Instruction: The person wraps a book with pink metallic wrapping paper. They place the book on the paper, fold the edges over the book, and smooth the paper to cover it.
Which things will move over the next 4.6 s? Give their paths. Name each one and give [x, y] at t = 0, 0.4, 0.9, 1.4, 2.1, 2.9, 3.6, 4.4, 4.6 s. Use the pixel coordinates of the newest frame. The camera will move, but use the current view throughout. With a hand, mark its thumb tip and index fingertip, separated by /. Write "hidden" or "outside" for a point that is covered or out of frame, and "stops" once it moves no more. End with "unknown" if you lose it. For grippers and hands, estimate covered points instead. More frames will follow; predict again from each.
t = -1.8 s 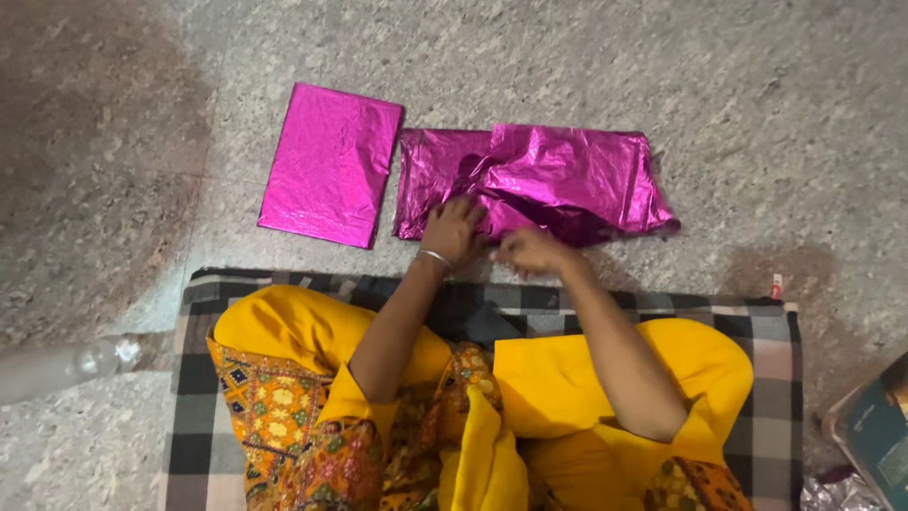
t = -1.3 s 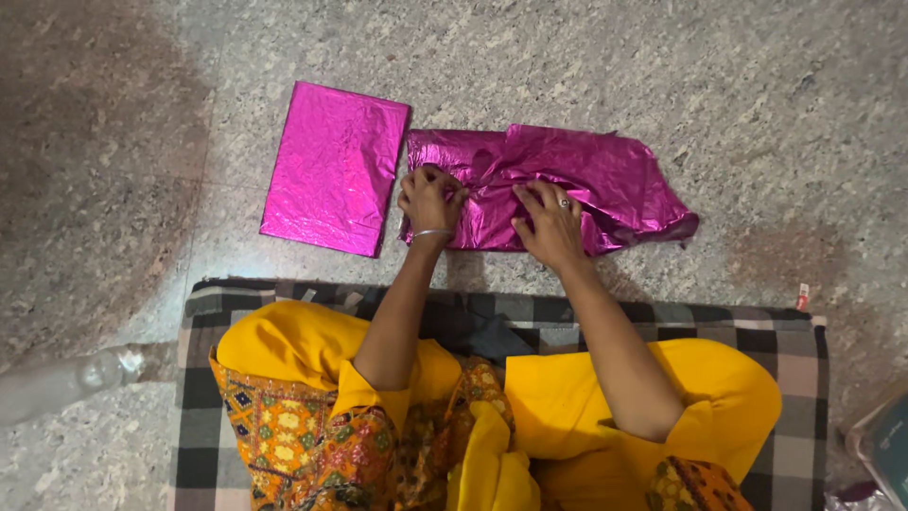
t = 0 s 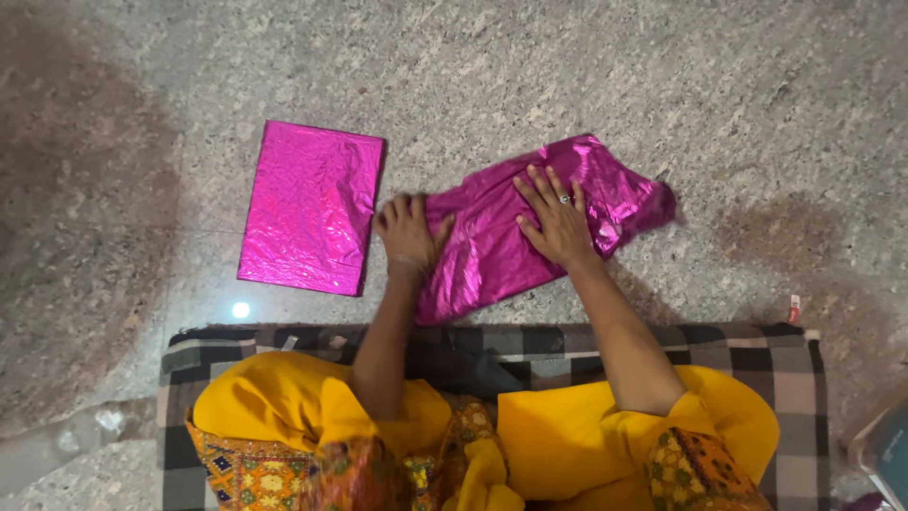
book in loose, crinkled pink metallic wrapping paper: [522, 230] [520, 223] [524, 217] [547, 213] [556, 206] [534, 207] [459, 165] [465, 210] [477, 228]
left hand: [454, 214]/[422, 191] [390, 231]/[373, 237] [419, 238]/[406, 242] [448, 243]/[442, 243] [526, 184]/[516, 153] [484, 263]/[420, 258] [455, 271]/[462, 240] [451, 286]/[453, 272] [442, 284]/[441, 276]
right hand: [516, 218]/[517, 177] [525, 209]/[525, 172] [531, 199]/[539, 163] [538, 192]/[550, 158] [631, 192]/[653, 177] [581, 205]/[606, 203] [463, 260]/[465, 244] [507, 303]/[510, 273] [505, 314]/[506, 293]

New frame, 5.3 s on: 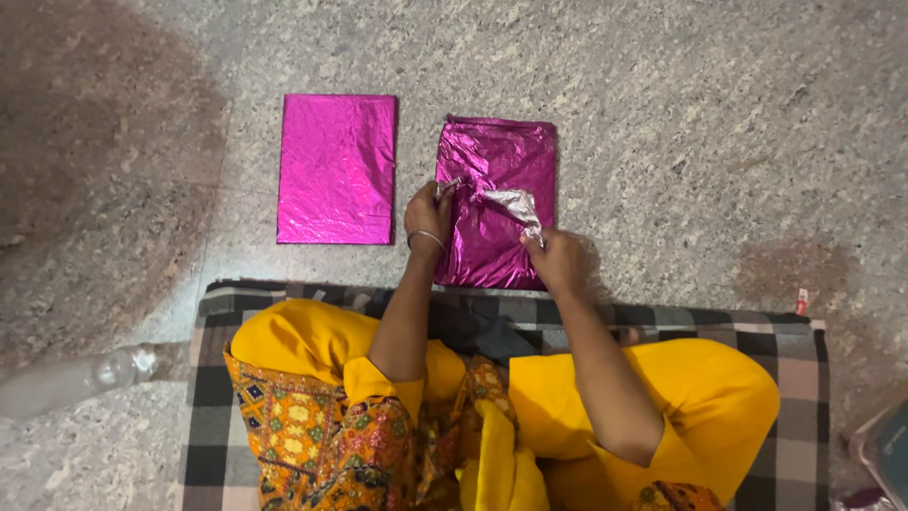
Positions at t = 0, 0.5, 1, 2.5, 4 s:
left hand: [451, 188]/[438, 193] [454, 230]/[426, 216] [446, 234]/[459, 220] [451, 252]/[443, 252] [447, 245]/[442, 242]
right hand: [520, 237]/[541, 243] [532, 234]/[550, 245] [522, 277]/[530, 226] [468, 281]/[468, 243] [531, 233]/[542, 234]

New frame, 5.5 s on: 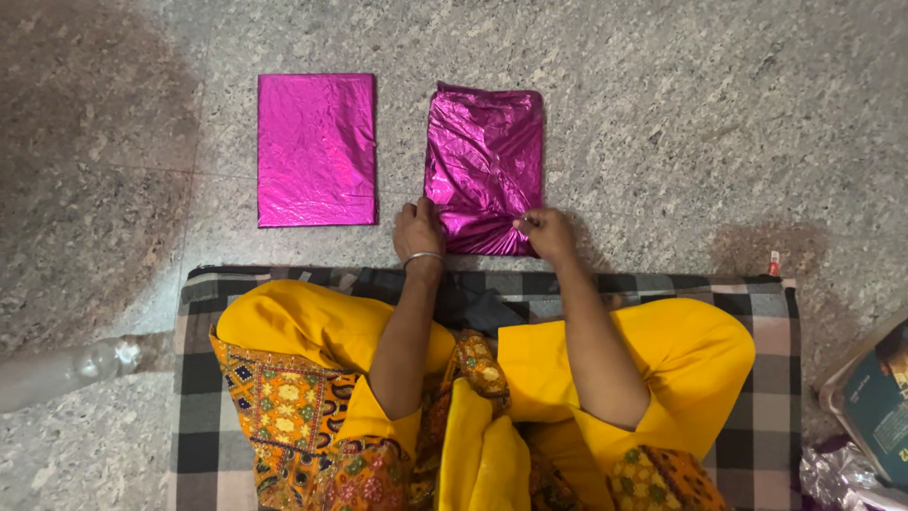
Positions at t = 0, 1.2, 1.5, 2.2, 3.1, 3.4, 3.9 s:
left hand: [433, 209]/[428, 209] [449, 222]/[436, 215] [444, 223]/[443, 214] [445, 222]/[448, 215] [443, 225]/[448, 215] stops
right hand: [513, 226]/[522, 223] [536, 219]/[548, 218] [533, 221]/[545, 220] [542, 245]/[553, 227] [550, 193]/[557, 189] [551, 202]/[552, 199] [538, 213]/[538, 207]

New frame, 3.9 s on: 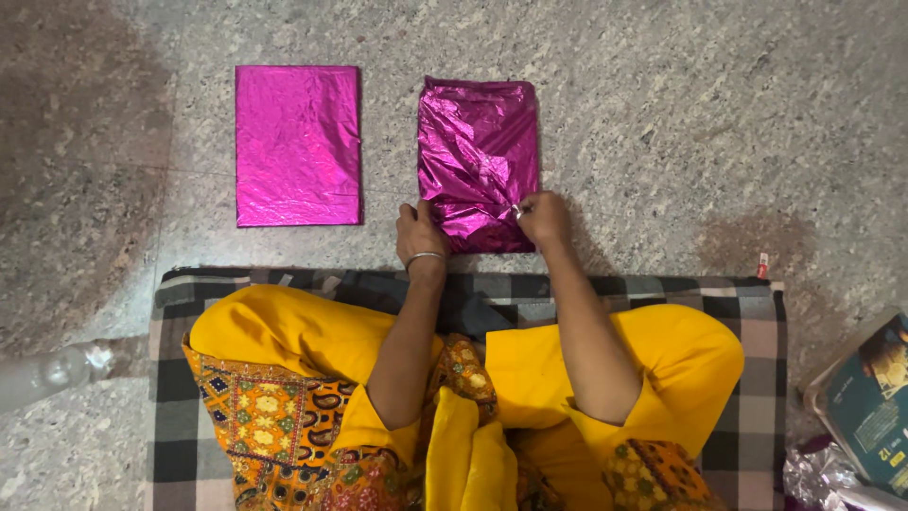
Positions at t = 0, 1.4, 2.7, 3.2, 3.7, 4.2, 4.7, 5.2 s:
left hand: [429, 223]/[429, 207] [432, 210]/[429, 202] [422, 175]/[404, 140] [434, 230]/[415, 208] [427, 219]/[417, 209] [432, 206]/[413, 192] [451, 200]/[448, 196] [429, 203]/[416, 207]
right hand: [523, 212]/[524, 205] [510, 207]/[526, 206] [493, 198]/[517, 164] [496, 198]/[519, 164] [496, 197]/[518, 164] [497, 194]/[518, 162] [501, 192]/[519, 162] [496, 195]/[493, 190]

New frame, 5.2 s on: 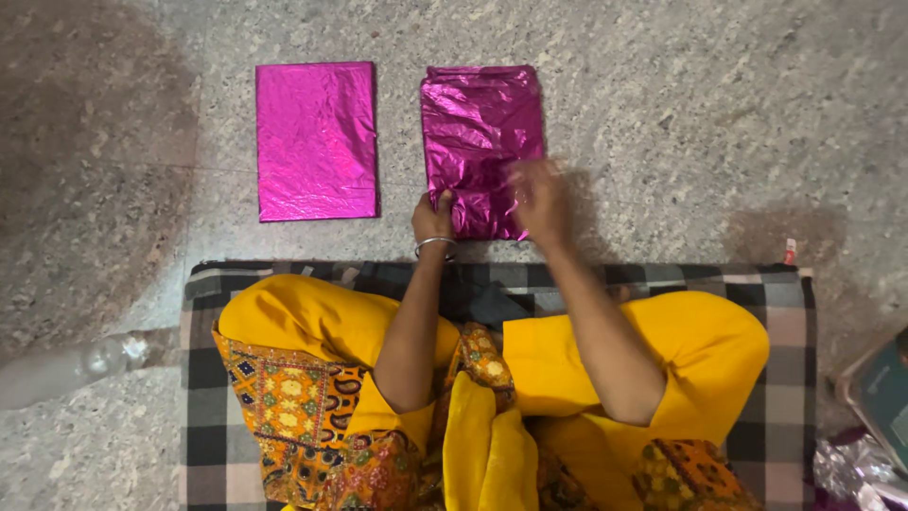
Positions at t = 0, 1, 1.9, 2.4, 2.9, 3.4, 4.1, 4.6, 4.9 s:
book in loose, crinkled pink metallic wrapping paper: [484, 152] [482, 152] [488, 152] [488, 155] [487, 155] [483, 144] [483, 161] [473, 171] [487, 157]
left hand: [450, 191]/[438, 195] [533, 239]/[532, 237] [482, 207]/[475, 206] [465, 218]/[429, 180] [435, 200]/[412, 178] [409, 126]/[411, 101] [538, 130]/[551, 120] [426, 157]/[408, 127] [451, 151]/[422, 103]
right hand: [518, 181]/[515, 176] [513, 174]/[499, 174] [499, 190]/[498, 189] [519, 176]/[518, 174] [532, 214]/[538, 203] [543, 143]/[560, 119] [507, 259]/[507, 254] [516, 212]/[525, 177] [482, 236]/[496, 204]

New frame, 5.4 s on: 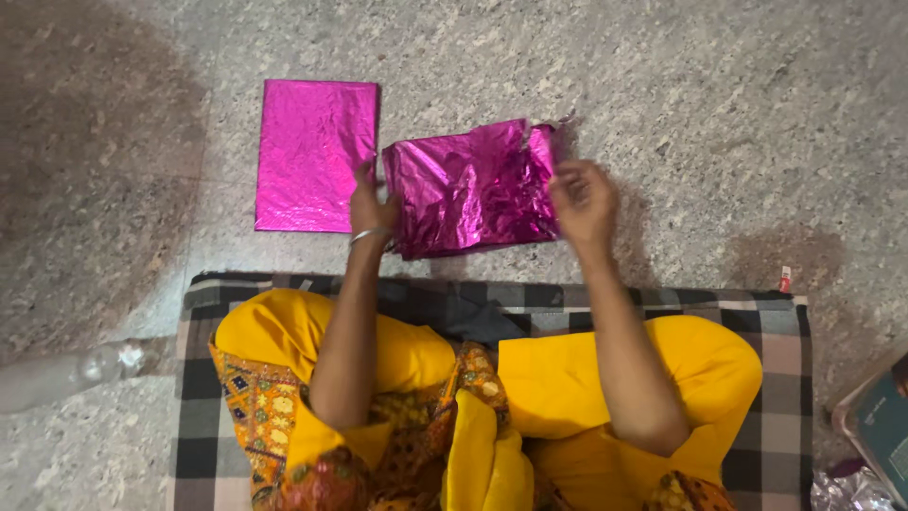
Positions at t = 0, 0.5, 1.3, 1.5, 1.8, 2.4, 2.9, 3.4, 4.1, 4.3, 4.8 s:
book in loose, crinkled pink metallic wrapping paper: [472, 189] [478, 189] [497, 197] [497, 195] [497, 197] [500, 196] [501, 192] [533, 185] [545, 174] [539, 174] [517, 179]
left hand: [395, 193]/[370, 157] [423, 223]/[389, 184] [425, 232]/[386, 216] [420, 228]/[381, 217] [412, 230]/[383, 216] [417, 225]/[382, 217] [426, 210]/[416, 201] [455, 224]/[451, 212] [455, 189]/[433, 165] [476, 213]/[434, 181] [441, 219]/[411, 193]
right hand: [548, 185]/[560, 171] [549, 216]/[552, 181] [525, 227]/[550, 193] [525, 227]/[551, 192] [526, 229]/[550, 193] [525, 230]/[551, 191] [526, 230]/[550, 189] [499, 240]/[512, 190] [479, 259]/[483, 205] [531, 186]/[552, 153] [589, 200]/[597, 189]

